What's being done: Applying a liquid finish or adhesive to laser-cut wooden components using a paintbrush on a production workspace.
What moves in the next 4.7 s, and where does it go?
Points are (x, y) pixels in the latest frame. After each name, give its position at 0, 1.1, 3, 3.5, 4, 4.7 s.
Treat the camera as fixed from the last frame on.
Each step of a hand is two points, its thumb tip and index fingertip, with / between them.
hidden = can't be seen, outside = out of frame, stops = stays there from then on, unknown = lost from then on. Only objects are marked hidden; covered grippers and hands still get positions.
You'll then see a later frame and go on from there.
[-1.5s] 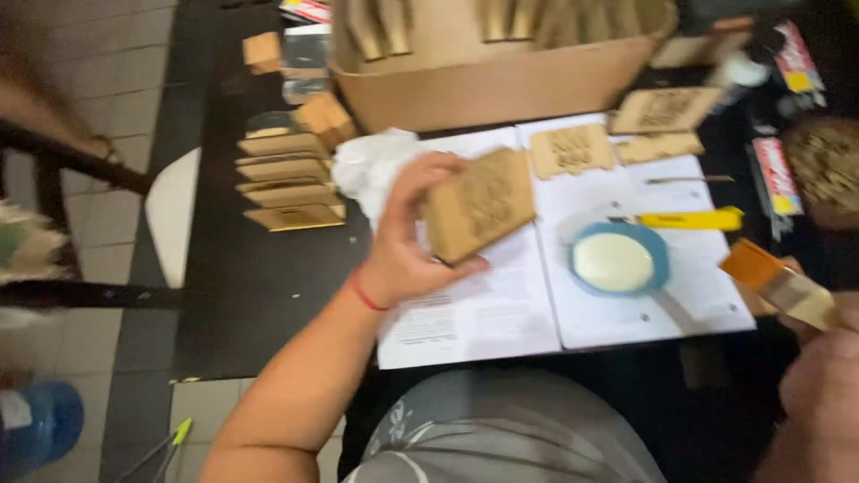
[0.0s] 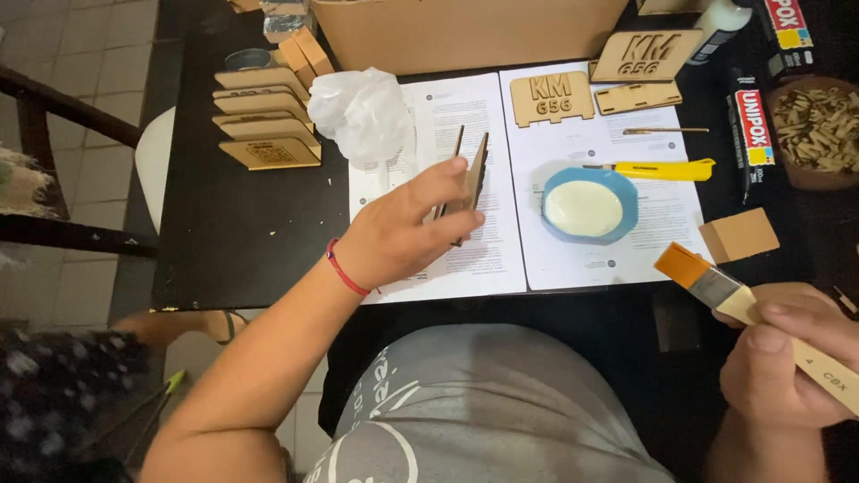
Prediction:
flat paintbrush with orange bristles: (758, 319) (756, 328) hidden hidden (700, 251) (724, 259)
wooden KM 656 napkin holder: (466, 185) (454, 171) outside outside stops
left hand: (456, 213)/(474, 218) (448, 149)/(465, 152) outside outside outside outside

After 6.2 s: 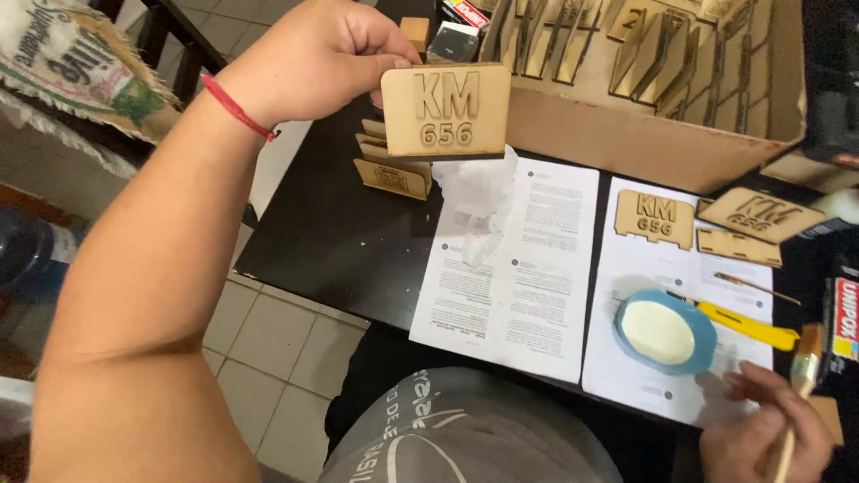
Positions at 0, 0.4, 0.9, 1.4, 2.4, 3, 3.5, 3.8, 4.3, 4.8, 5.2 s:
flat paintbrush with orange bristles: (797, 402) (729, 337) (710, 349) (733, 454) outside outside outside outside outside outside outside
wooden KM 656 napkin holder: (446, 111) (514, 229) (562, 328) (599, 349) (581, 409) (583, 407) (588, 426) (584, 438) (583, 438) (577, 437) (573, 445)
left hand: (408, 63)/(416, 83) (474, 171)/(486, 187) (525, 271)/(541, 276) (515, 348)/(535, 259) (508, 431)/(543, 340) (508, 436)/(543, 346) (524, 457)/(563, 417) outside/(551, 477) (526, 476)/(550, 472) (520, 477)/(545, 477) outside/(542, 456)
right hand: (775, 406)/(789, 395) (604, 365)/(700, 362) (577, 399)/(675, 385) (610, 428)/(650, 462) outside (594, 479)/outside outside outside outside outside outside

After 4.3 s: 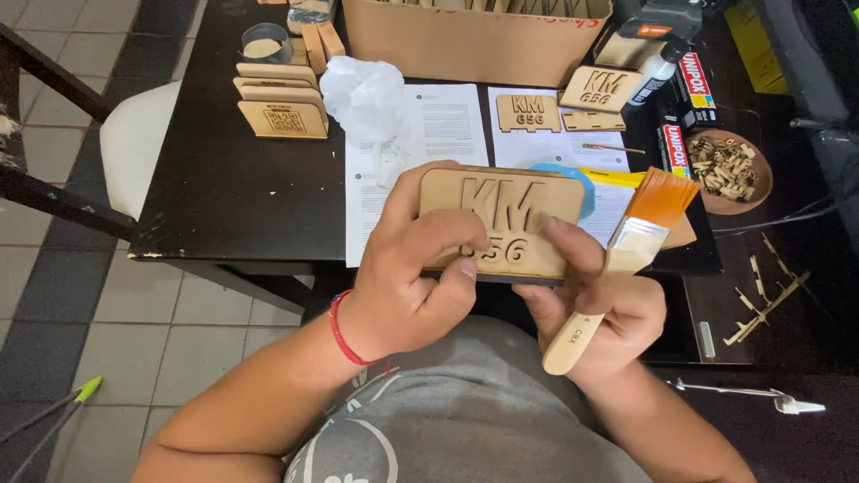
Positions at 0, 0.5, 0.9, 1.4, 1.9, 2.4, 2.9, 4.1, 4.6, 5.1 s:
flat paintbrush with orange bristles: (619, 271) (612, 274) (606, 280) (627, 262) (627, 239) (601, 236) (587, 237) (593, 234) (545, 229) (544, 248)
wooden KM 656 napkin holder: (499, 223) (496, 227) (493, 229) (502, 212) (501, 221) (513, 273) (507, 279) (521, 250) (469, 255) (461, 265)
left hand: (462, 256)/(479, 244) (458, 260)/(476, 250) (458, 268)/(465, 212) (470, 256)/(475, 183) (480, 278)/(487, 177) (485, 270)/(526, 260) (497, 283)/(518, 239) (279, 125)/(285, 98) (465, 331)/(464, 203) (464, 323)/(454, 219)
right hand: (533, 297)/(591, 303) (527, 302)/(585, 308) (524, 300)/(568, 315) (538, 262)/(578, 303) (519, 272)/(571, 279) (534, 301)/(576, 279) (518, 302)/(568, 283) (534, 289)/(577, 266) (484, 286)/(544, 273) (479, 295)/(536, 280)

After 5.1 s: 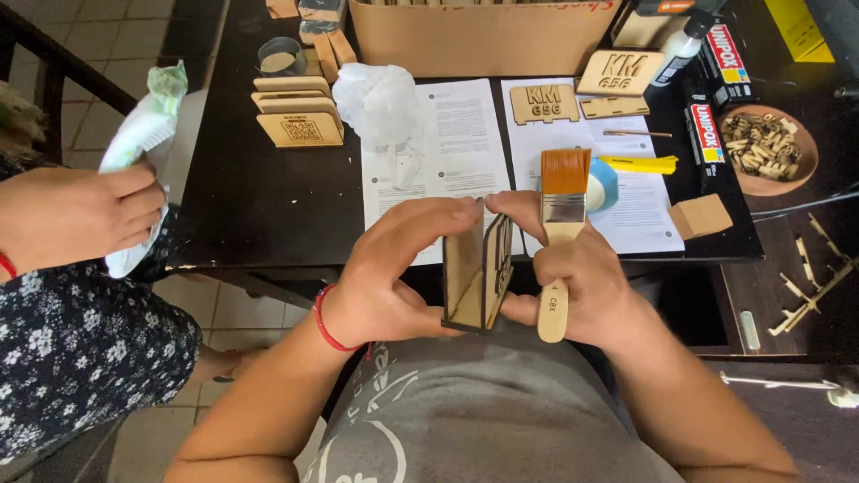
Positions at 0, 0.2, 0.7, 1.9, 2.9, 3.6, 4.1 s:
flat paintbrush with orange bristles: (561, 244) (562, 246) (572, 199) (580, 241) (576, 262) (626, 282) (629, 283)
wooden KM 656 napkin holder: (476, 266) (478, 270) (549, 272) (457, 252) (473, 252) (525, 238) (527, 241)
left hand: (482, 324)/(466, 220) (494, 328)/(468, 229) (543, 357)/(528, 205) (489, 306)/(481, 185) (467, 268)/(462, 211) (283, 94)/(290, 82) (283, 111)/(291, 100)
right hand: (497, 295)/(554, 278) (501, 299)/(560, 282) (547, 288)/(579, 264) (498, 311)/(556, 281) (503, 301)/(557, 302) (559, 291)/(600, 312) (560, 291)/(599, 313)

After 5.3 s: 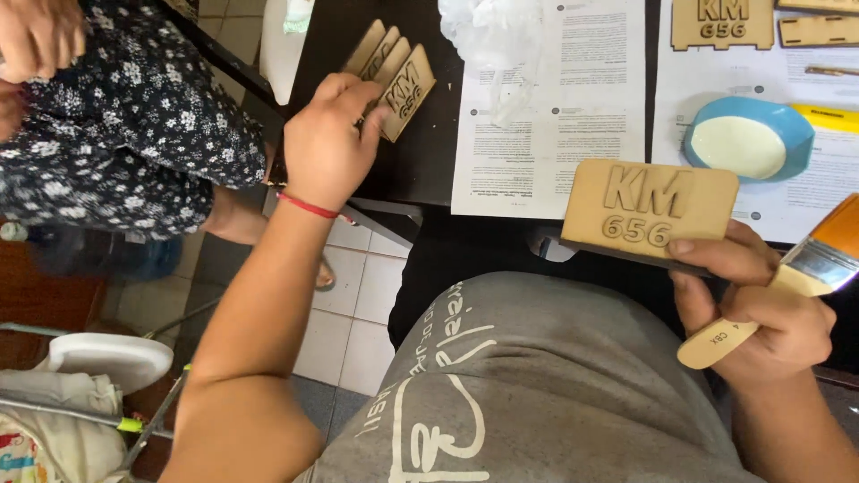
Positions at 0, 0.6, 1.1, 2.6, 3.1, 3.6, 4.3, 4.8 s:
flat paintbrush with orange bristles: (785, 288) (787, 291) (788, 290) hidden hidden hidden (766, 288) (739, 283)
wooden KM 656 napkin holder: (648, 215) (656, 213) (659, 214) hidden hidden (641, 197) (638, 216) (614, 218)
wooden KM 656 napkin holder: (404, 91) (415, 103) (413, 105) (400, 110) (400, 107) (407, 108) (424, 108) (424, 108)
left hand: (382, 110)/(378, 93) (374, 83)/(384, 94) (379, 88)/(390, 97) (413, 117)/(407, 74) (403, 117)/(404, 69) (409, 118)/(406, 65) (400, 141)/(396, 61) (398, 140)/(396, 62)

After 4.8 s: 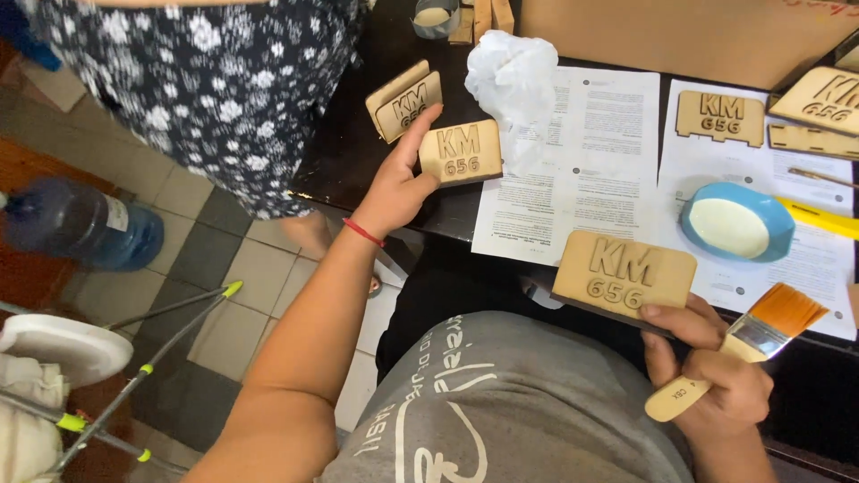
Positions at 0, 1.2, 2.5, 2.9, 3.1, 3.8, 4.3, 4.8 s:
flat paintbrush with orange bristles: (734, 353) (757, 349) (743, 368) (745, 368) (744, 369) (743, 369) (742, 368) (752, 372)
wooden KM 656 napkin holder: (624, 278) (672, 280) (639, 289) stops
wooden KM 656 napkin holder: (460, 152) (513, 356) (483, 155) (483, 155) (483, 155) (483, 155) (483, 155) (483, 146)
left hand: (429, 176)/(439, 108) (582, 328)/(648, 407) (383, 126)/(373, 105) (363, 99)/(371, 122) (363, 103)/(370, 127) (360, 103)/(370, 128) (377, 99)/(366, 118) (467, 153)/(466, 115)
right hand: (653, 340)/(697, 377) (671, 329)/(675, 307) (665, 349)/(701, 392) (667, 347)/(702, 403) (665, 348)/(701, 402) (666, 348)/(702, 400) (665, 351)/(704, 393) (666, 351)/(712, 390)

